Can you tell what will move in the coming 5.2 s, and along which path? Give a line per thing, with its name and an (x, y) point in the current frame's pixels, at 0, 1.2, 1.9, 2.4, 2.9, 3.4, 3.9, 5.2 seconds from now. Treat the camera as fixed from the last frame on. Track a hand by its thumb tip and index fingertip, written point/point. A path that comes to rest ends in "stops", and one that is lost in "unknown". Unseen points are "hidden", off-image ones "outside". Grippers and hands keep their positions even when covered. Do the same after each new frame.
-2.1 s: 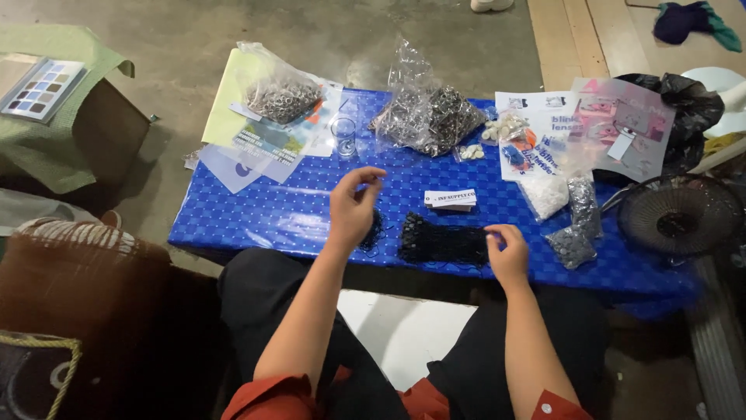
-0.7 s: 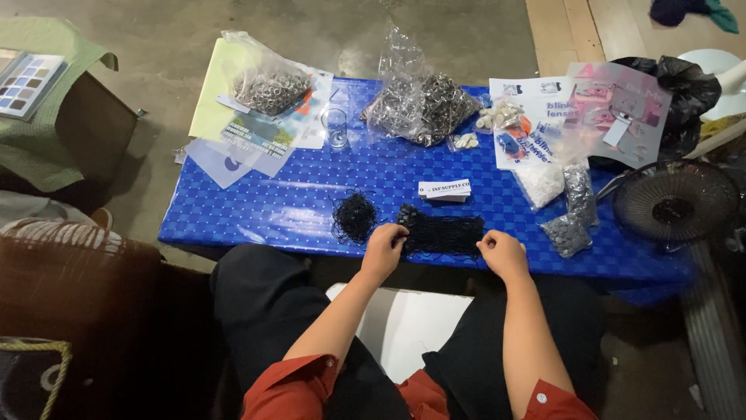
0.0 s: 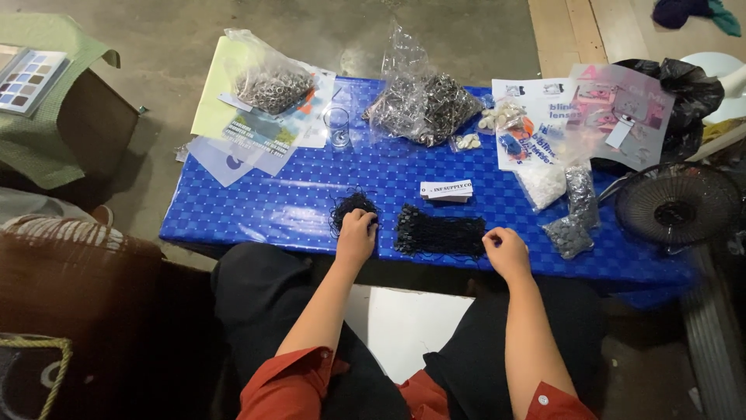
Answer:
black hang tag string: hidden (376, 220) (389, 208) (448, 221) (444, 221) hidden hidden hidden
left hand: (374, 226)/(375, 219) (379, 222)/(378, 220) (354, 200)/(353, 197) (407, 217)/(407, 215) (401, 213)/(402, 209) (373, 222)/(371, 218) (373, 191)/(371, 189) (373, 215)/(373, 212)
right hand: (486, 239)/(484, 240) (375, 224)/(373, 221) (422, 214)/(421, 215) (492, 227)/(490, 227) (488, 231)/(487, 228) (487, 231)/(484, 226) (487, 231)/(484, 227) (474, 229)/(466, 229)

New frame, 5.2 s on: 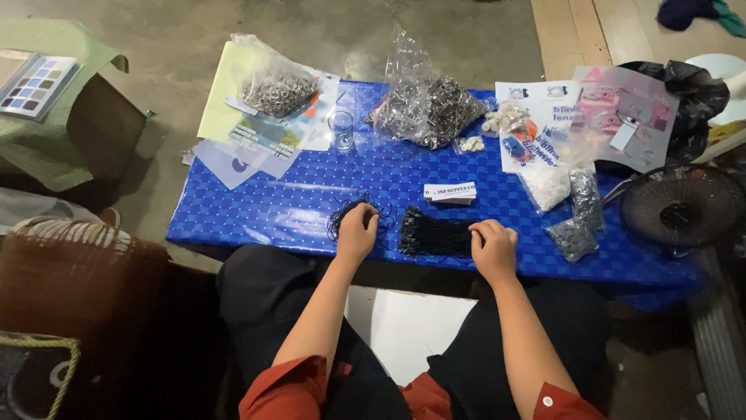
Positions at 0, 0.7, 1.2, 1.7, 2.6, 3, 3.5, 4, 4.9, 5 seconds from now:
black hang tag string: hidden (397, 213) (425, 218) (446, 240) (448, 248) (445, 256) (445, 254) (442, 253) stops
left hand: (376, 217)/(376, 214) (399, 211)/(399, 204) (393, 209)/(393, 203) (405, 236)/(405, 230) (407, 245)/(408, 240) (417, 264)/(415, 254) (411, 256)/(413, 253) stops
right hand: (476, 231)/(469, 231) (397, 225)/(386, 210) (456, 224)/(456, 226) (490, 243)/(491, 245) (488, 250)/(491, 253) (472, 261)/(475, 255) (477, 255)/(478, 255) (456, 256)/(454, 254) (464, 255)/(466, 257) (449, 257)/(450, 257)

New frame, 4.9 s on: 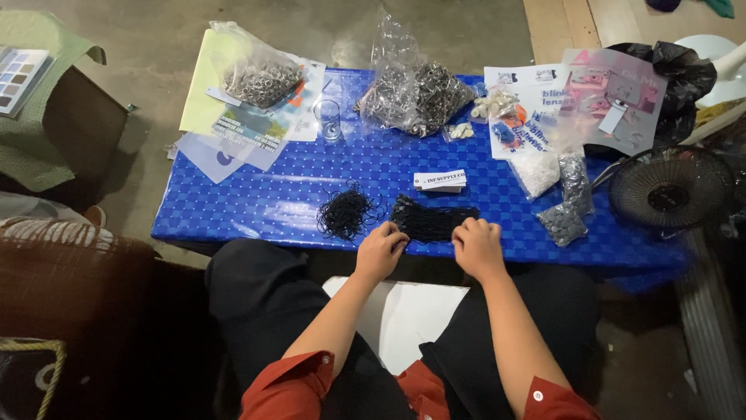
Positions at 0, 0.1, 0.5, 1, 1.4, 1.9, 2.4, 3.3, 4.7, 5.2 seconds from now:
left hand: (404, 244)/(405, 242) (404, 244)/(405, 242) (403, 244)/(405, 242) (403, 243)/(404, 242) (404, 243)/(405, 242) (401, 243)/(406, 237) (348, 223)/(346, 212) (328, 200)/(330, 193) (323, 216)/(321, 213) (346, 222)/(350, 219)
right hand: (455, 242)/(457, 244) (440, 244)/(441, 244) (435, 246)/(438, 245) (438, 246)/(439, 245) (454, 242)/(457, 242) (458, 233)/(458, 231) stops

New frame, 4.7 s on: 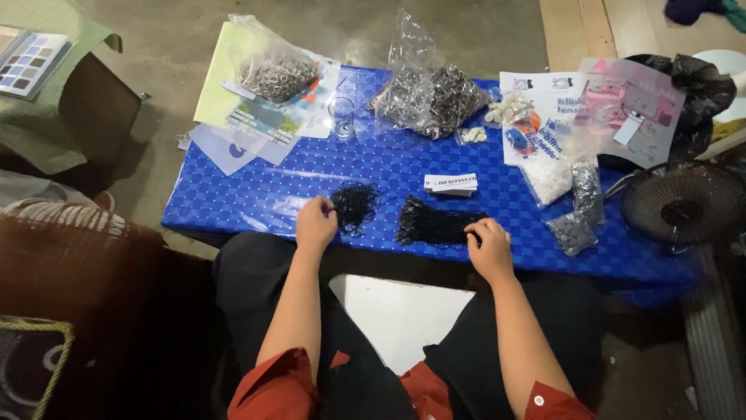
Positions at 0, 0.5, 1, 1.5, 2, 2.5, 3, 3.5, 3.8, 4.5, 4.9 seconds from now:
black hang tag string: hidden hidden hidden (368, 206) (367, 199) (403, 209) (406, 209) (427, 209) (450, 218) hidden hidden
left hand: (332, 213)/(331, 210) (355, 221)/(359, 217) (347, 197)/(349, 191) (366, 201)/(366, 196) (357, 180)/(356, 177) (334, 210)/(347, 191) (400, 215)/(406, 209) (394, 202)/(395, 196) (406, 216)/(408, 212) (378, 219)/(384, 214) (372, 208)/(373, 193)
right hand: (471, 234)/(465, 233) (471, 233)/(465, 232) (470, 234)/(464, 233) (405, 223)/(399, 215) (375, 209)/(376, 208) (407, 201)/(408, 189) (409, 213)/(404, 205) (459, 215)/(459, 218) (493, 225)/(494, 225) (485, 235)/(485, 234) (486, 231)/(483, 229)

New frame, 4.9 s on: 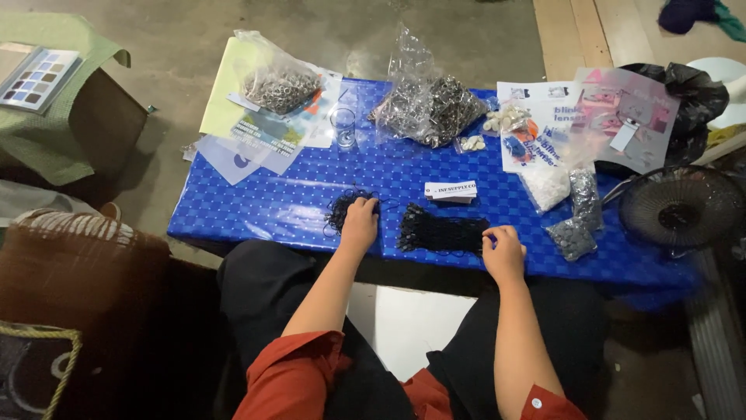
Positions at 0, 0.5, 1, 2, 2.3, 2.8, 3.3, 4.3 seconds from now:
black hang tag string: hidden (365, 212) (395, 224) (393, 238) (401, 233) (441, 222) (450, 221) hidden
left hand: (374, 216)/(375, 201) (367, 214)/(366, 209) (390, 224)/(390, 216) (375, 228)/(374, 225) (373, 224)/(373, 220) (399, 216)/(398, 211) (412, 217)/(411, 212) (393, 226)/(393, 217)
right hand: (486, 238)/(484, 235) (487, 234)/(483, 232) (412, 237)/(406, 228) (412, 246)/(406, 249) (431, 239)/(428, 241) (484, 226)/(482, 231) (493, 226)/(494, 229) (383, 261)/(385, 242)

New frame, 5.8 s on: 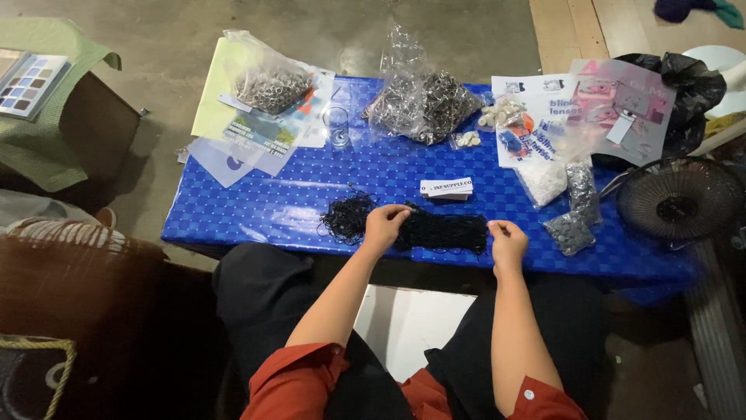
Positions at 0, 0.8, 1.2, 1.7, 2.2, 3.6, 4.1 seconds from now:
left hand: (407, 212)/(410, 209) (399, 212)/(399, 208) (361, 229)/(361, 222) (356, 223)/(357, 220) (344, 208)/(348, 201) (329, 217)/(334, 207) (343, 221)/(344, 215)

